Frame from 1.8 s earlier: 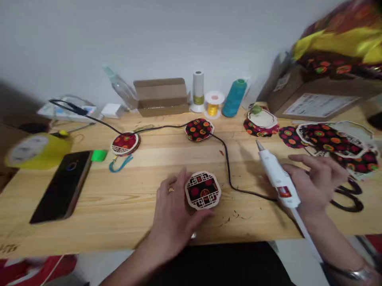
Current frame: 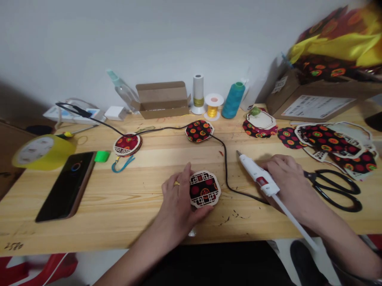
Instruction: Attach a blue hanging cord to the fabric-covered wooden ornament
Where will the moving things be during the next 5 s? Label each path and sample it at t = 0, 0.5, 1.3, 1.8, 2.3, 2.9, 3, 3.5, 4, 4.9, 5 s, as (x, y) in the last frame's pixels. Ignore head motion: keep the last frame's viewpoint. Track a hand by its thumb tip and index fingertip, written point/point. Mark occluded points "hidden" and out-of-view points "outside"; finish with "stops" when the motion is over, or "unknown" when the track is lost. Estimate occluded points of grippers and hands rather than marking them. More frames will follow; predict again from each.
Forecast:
white hot glue gun: (261, 177) (254, 161) stops
left hand: (206, 201)/(192, 163) (210, 208)/(197, 167) (213, 216)/(196, 165) (200, 210)/(191, 176) (200, 208)/(190, 174) (202, 208)/(192, 173) (206, 208)/(197, 173) (208, 208)/(200, 172) (209, 210)/(198, 171) (200, 206)/(200, 177) (201, 206)/(200, 177)
right hand: (261, 181)/(260, 174) (271, 164)/(262, 149) (220, 208)/(211, 180) (220, 205)/(212, 180) (219, 205)/(212, 179) (218, 205)/(212, 177) (217, 205)/(211, 177) (224, 202)/(219, 175) (219, 203)/(210, 177) stops

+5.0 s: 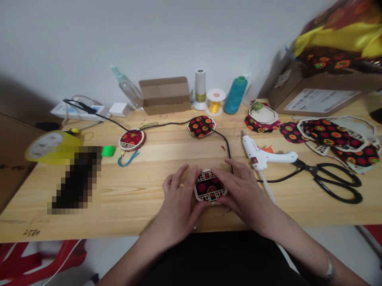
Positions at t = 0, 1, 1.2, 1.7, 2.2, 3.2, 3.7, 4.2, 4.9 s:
left hand: (203, 198)/(203, 170) (200, 200)/(192, 167) (200, 203)/(189, 166) (199, 198)/(191, 164) (199, 199)/(191, 165) (204, 200)/(196, 165) (205, 203)/(196, 167) (204, 202)/(197, 168) (200, 186)/(189, 162)
right hand: (220, 193)/(212, 171) (229, 193)/(227, 167) (228, 196)/(228, 168) (225, 195)/(224, 168) (225, 195)/(223, 169) (219, 198)/(216, 168) (219, 198)/(216, 168) (217, 200)/(216, 166) (219, 200)/(220, 170)

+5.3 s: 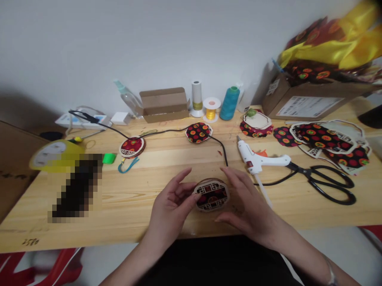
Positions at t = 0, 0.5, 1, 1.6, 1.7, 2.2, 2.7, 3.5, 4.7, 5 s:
octagonal wooden lattice ornament with dark fabric: (211, 195) (213, 197) (214, 201) (206, 197) (205, 197) (207, 198) (206, 200) (198, 194) (206, 193) (206, 192)
left hand: (200, 193)/(190, 169) (203, 198)/(198, 176) (206, 206)/(207, 183) (197, 196)/(201, 188) (196, 196)/(200, 188) (198, 196)/(201, 190) (198, 195)/(203, 189) (194, 188)/(200, 183) (192, 198)/(195, 189) (193, 197)/(199, 190)
right hand: (219, 210)/(222, 171) (224, 196)/(221, 184) (222, 197)/(219, 194) (218, 206)/(214, 187) (218, 203)/(214, 189) (220, 197)/(218, 199) (218, 195)/(220, 199) (228, 182)/(209, 191) (222, 200)/(217, 188) (225, 195)/(218, 188)

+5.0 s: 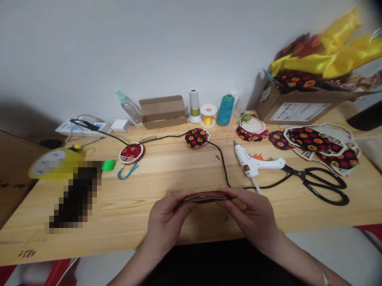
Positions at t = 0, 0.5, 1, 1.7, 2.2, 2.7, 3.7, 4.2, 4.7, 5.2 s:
left hand: (192, 202)/(198, 195) (192, 202)/(198, 195) (193, 201)/(198, 192) (199, 195)/(204, 186) (194, 189)/(195, 180) (193, 187)/(197, 180) (200, 204)/(197, 178) (202, 207)/(197, 179) (200, 205)/(197, 179) (196, 203)/(199, 178)
right hand: (223, 200)/(216, 193) (223, 202)/(216, 201) (218, 206)/(212, 192) (220, 190)/(215, 190) (220, 187)/(217, 187) (219, 188)/(215, 190) (217, 204)/(210, 185) (217, 201)/(210, 185) (218, 201)/(210, 182) (236, 194)/(228, 182)

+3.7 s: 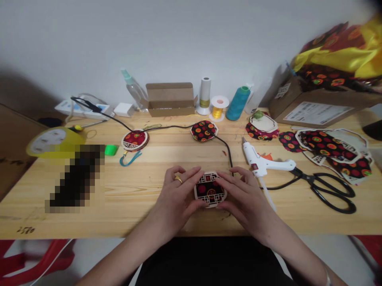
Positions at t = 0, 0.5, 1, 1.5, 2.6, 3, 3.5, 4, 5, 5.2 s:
wooden panel covered in dark patterned fabric: (204, 131) (204, 131) (204, 131) (204, 131) (204, 131) (204, 131) (204, 128) (206, 128) (158, 146) (160, 145)
left hand: (203, 197)/(204, 171) (205, 201)/(202, 172) (203, 199)/(202, 172) (199, 196)/(205, 172) (198, 201)/(201, 167) (206, 199)/(205, 161) (197, 148)/(206, 139) (217, 138)/(217, 129) (165, 158)/(165, 143) (168, 155)/(166, 143)
right hand: (221, 200)/(216, 180) (221, 196)/(216, 179) (223, 196)/(216, 177) (243, 192)/(236, 179) (275, 164)/(259, 149) (283, 165)/(264, 148) (285, 186)/(276, 185) (282, 182)/(275, 187) (277, 189)/(269, 189) (272, 187)/(266, 189)

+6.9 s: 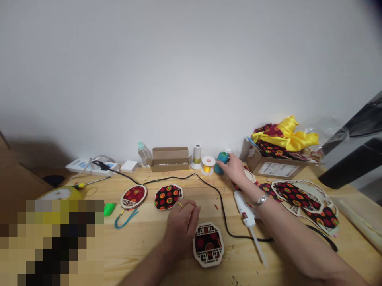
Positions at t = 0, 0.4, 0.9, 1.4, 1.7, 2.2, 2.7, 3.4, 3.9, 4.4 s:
white hot glue gun: (245, 210) (245, 210) (245, 210) (245, 210) (245, 210) (245, 210) (247, 210) (237, 189) (239, 191) (239, 191)
teal thread spool: (221, 163) (226, 161) (232, 150) (209, 183) (213, 176) stops
left hand: (197, 208)/(200, 218) (201, 209)/(194, 186) (191, 224)/(196, 240) (159, 206)/(162, 214) (172, 207)/(180, 215) (189, 210)/(195, 218) (193, 209)/(199, 217) (193, 209)/(199, 216) (194, 200)/(199, 204) (190, 217)/(199, 217)
right hand: (219, 160)/(225, 157) (224, 160)/(229, 159) (237, 151)/(239, 152) (209, 182)/(213, 179) (212, 178)/(213, 171) (259, 205)/(261, 211) (264, 225)/(255, 215) (251, 192)/(237, 181) unknown

